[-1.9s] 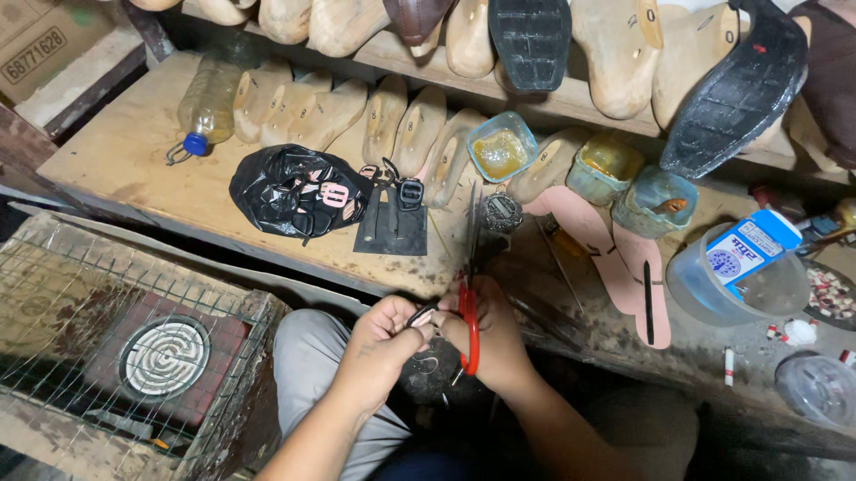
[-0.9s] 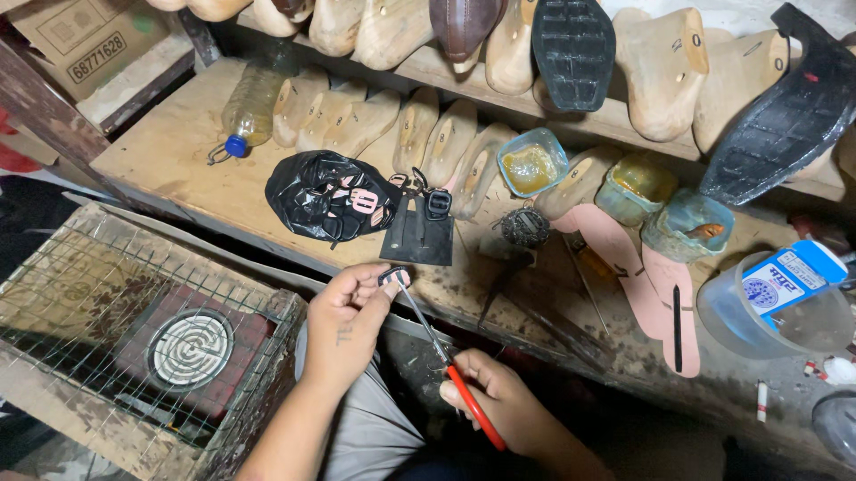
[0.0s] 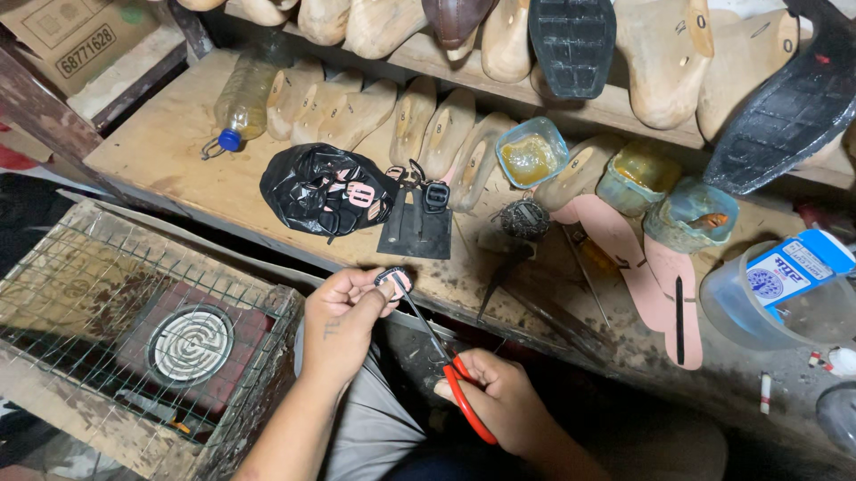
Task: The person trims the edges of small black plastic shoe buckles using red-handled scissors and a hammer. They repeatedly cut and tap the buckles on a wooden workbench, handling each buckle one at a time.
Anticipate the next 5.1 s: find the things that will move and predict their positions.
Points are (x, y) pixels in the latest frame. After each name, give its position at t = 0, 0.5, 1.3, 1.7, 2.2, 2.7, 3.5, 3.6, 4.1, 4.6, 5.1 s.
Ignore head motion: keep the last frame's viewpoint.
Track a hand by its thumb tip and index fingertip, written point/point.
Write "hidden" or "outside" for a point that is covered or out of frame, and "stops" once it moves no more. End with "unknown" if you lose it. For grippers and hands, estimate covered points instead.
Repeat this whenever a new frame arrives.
left hand: (384, 286)/(390, 280) (383, 286)/(388, 278) (375, 273)/(382, 269) (371, 273)/(370, 263) (378, 276)/(376, 264) (373, 276)/(380, 275) (377, 282)/(383, 285) (377, 284)/(384, 286) (378, 285)/(382, 290) (383, 285)/(391, 287) (376, 280)/(388, 280)
right hand: (441, 388)/(444, 379) (441, 386)/(470, 388) (444, 376)/(433, 371) (463, 370)/(440, 371) (449, 380)/(431, 380) (452, 385)/(436, 373) (444, 381)/(434, 385) (441, 379)/(431, 384) (435, 380)/(441, 399) (442, 383)/(454, 401) (442, 390)/(434, 387)

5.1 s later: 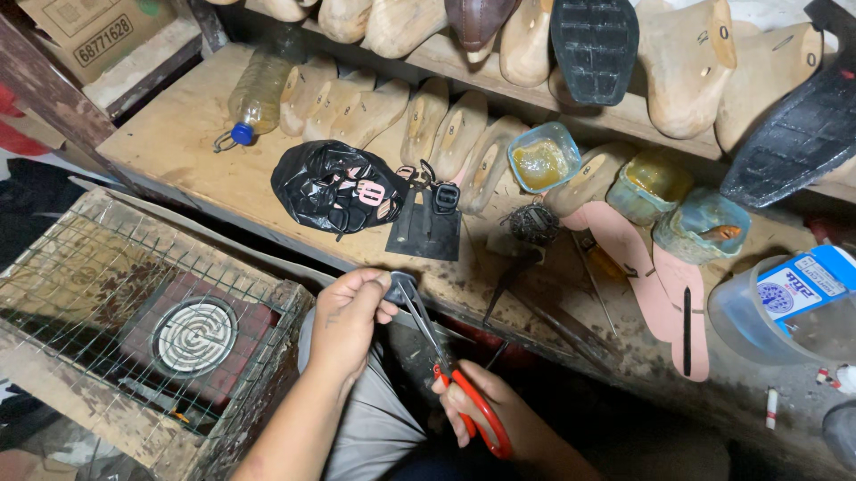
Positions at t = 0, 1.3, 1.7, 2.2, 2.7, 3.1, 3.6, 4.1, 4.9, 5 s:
left hand: (383, 280)/(395, 280) (391, 286)/(389, 261) (383, 275)/(390, 276) (381, 273)/(396, 274) (384, 273)/(393, 285) (381, 277)/(392, 287) (394, 284)/(396, 266) (388, 274)/(398, 277) (385, 277)/(396, 281) (384, 278)/(395, 284)
right hand: (446, 392)/(437, 389) (448, 397)/(436, 391) (448, 394)/(438, 391) (447, 394)/(438, 389) (443, 392)/(448, 391) (441, 394)/(451, 393) (452, 389)/(441, 382) (450, 391)/(446, 383) (450, 388)/(453, 392) (447, 389)/(455, 395)

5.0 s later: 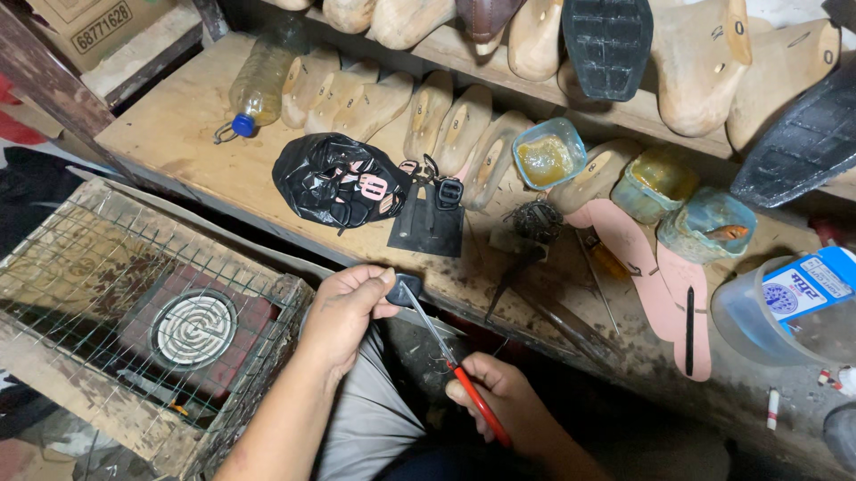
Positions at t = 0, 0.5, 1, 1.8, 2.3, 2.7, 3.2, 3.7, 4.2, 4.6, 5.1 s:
small black buckle: (404, 289) (403, 275) (405, 286) (409, 285) (408, 287) (393, 277) (400, 278) (406, 283) (404, 286) (404, 288) (397, 270)
left hand: (386, 275)/(397, 282) (396, 282)/(401, 262) (393, 269)/(401, 273) (390, 274)/(399, 281) (389, 277)/(401, 282) (377, 266)/(391, 270) (394, 287)/(391, 262) (396, 286)/(400, 276) (392, 286)/(399, 277) (393, 287)/(400, 278) (382, 273)/(387, 259)
right hand: (448, 387)/(456, 393) (450, 392)/(444, 385) (449, 393)/(446, 380) (450, 388)/(461, 371) (450, 389)/(463, 386) (443, 405)/(452, 386) (445, 391)/(457, 374) (447, 389)/(460, 378) (446, 388)/(459, 379) (446, 391)/(467, 380) (449, 396)/(462, 374)

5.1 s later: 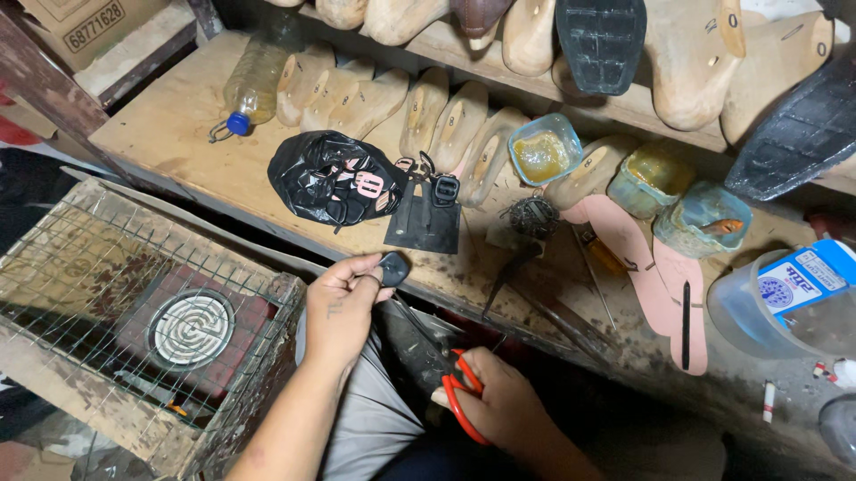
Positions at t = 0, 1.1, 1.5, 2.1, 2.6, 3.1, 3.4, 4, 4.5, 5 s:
red-handled scissors: (444, 361) (448, 356) (450, 354) (447, 358) (446, 358) (447, 359) (452, 359) (452, 362) (609, 256) (607, 271)
small black buckle: (393, 269) (408, 279) (416, 282) (407, 283) (407, 283) (409, 281) (409, 280) (410, 282) (379, 282) (434, 298)
left hand: (378, 272)/(383, 258) (394, 279)/(396, 265) (404, 287)/(405, 271) (391, 281)/(388, 271) (390, 285)/(386, 269) (392, 281)/(384, 267) (394, 280)/(384, 266) (391, 283)/(380, 265) (378, 289)/(373, 265) (428, 305)/(430, 283)
right hand: (446, 393)/(460, 372) (451, 378)/(440, 384) (446, 379)/(443, 377) (449, 380)/(442, 391) (445, 381)/(448, 394) (446, 383)/(446, 389) (448, 380)/(451, 391) (444, 383)/(449, 393) (600, 275)/(628, 272) (610, 295)/(618, 282)

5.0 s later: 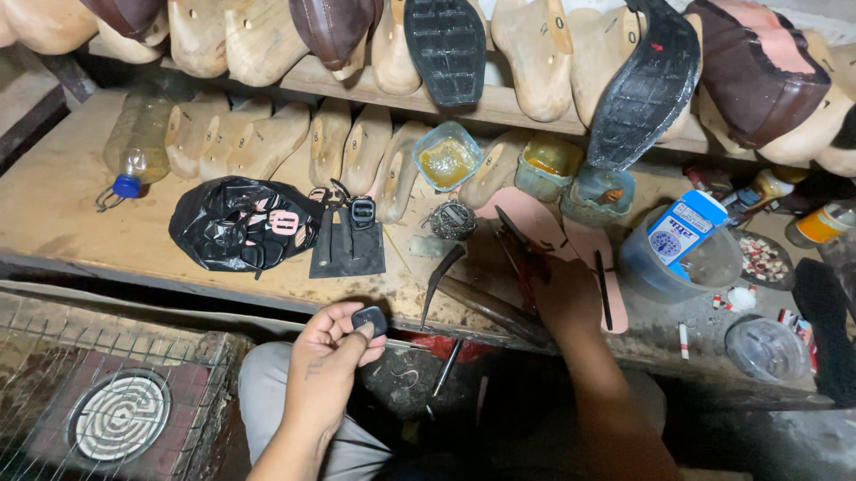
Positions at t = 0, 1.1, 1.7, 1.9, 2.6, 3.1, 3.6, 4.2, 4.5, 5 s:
small black buckle: (369, 321) (364, 321) (369, 326) (378, 310) (376, 324) (374, 321) (371, 325) (368, 294) stops
cobbler's hammer: (471, 295) (471, 295) (471, 295) (471, 295) (471, 295) (471, 295) (471, 295) (471, 295) (463, 295) (401, 298)
left hand: (364, 330)/(362, 307) (362, 334)/(358, 306) (368, 342)/(364, 308) (379, 344)/(368, 301) (361, 335)/(370, 314) (362, 327)/(364, 302) (373, 337)/(369, 314) (358, 311)/(364, 300) (365, 317)/(367, 298) (365, 315)/(345, 276)
right hand: (536, 278)/(541, 264) (383, 335)/(378, 315) (387, 339)/(384, 328) (396, 320)/(387, 317) (397, 327)/(394, 315) (390, 332)/(391, 318) (390, 343)/(384, 329) (450, 311)/(458, 276) (473, 310)/(481, 281) (416, 325)/(406, 291)

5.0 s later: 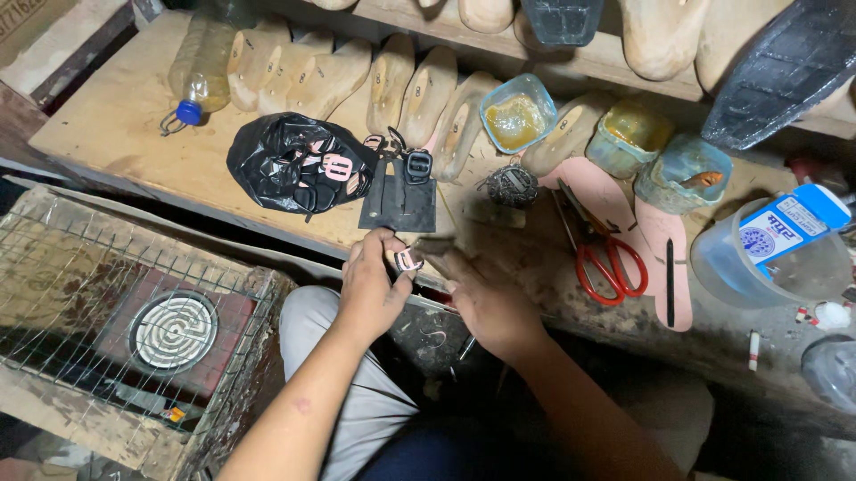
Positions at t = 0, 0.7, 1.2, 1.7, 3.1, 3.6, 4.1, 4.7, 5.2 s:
small black buckle: (408, 259) (410, 257) (409, 259) (402, 248) (412, 270) (422, 283) (405, 281) (408, 291) (416, 283)
cobbler's hammer: (452, 265) (451, 259) (442, 257) (487, 268) (458, 332) (453, 332) (468, 317) (460, 323) (457, 327)
left hand: (406, 275)/(391, 232) (410, 273)/(393, 234) (408, 273)/(385, 226) (390, 248)/(400, 240) (397, 270)/(409, 248) (402, 288)/(426, 276) (401, 284)/(405, 266) (406, 301)/(418, 280) (401, 290)/(419, 269)
right hand: (457, 293)/(451, 256) (453, 283)/(454, 242) (443, 283)/(440, 245) (473, 293)/(485, 261) (442, 328)/(435, 295) (441, 335)/(432, 304) (443, 324)/(442, 304) (439, 321)/(437, 303) (436, 331)/(435, 311)

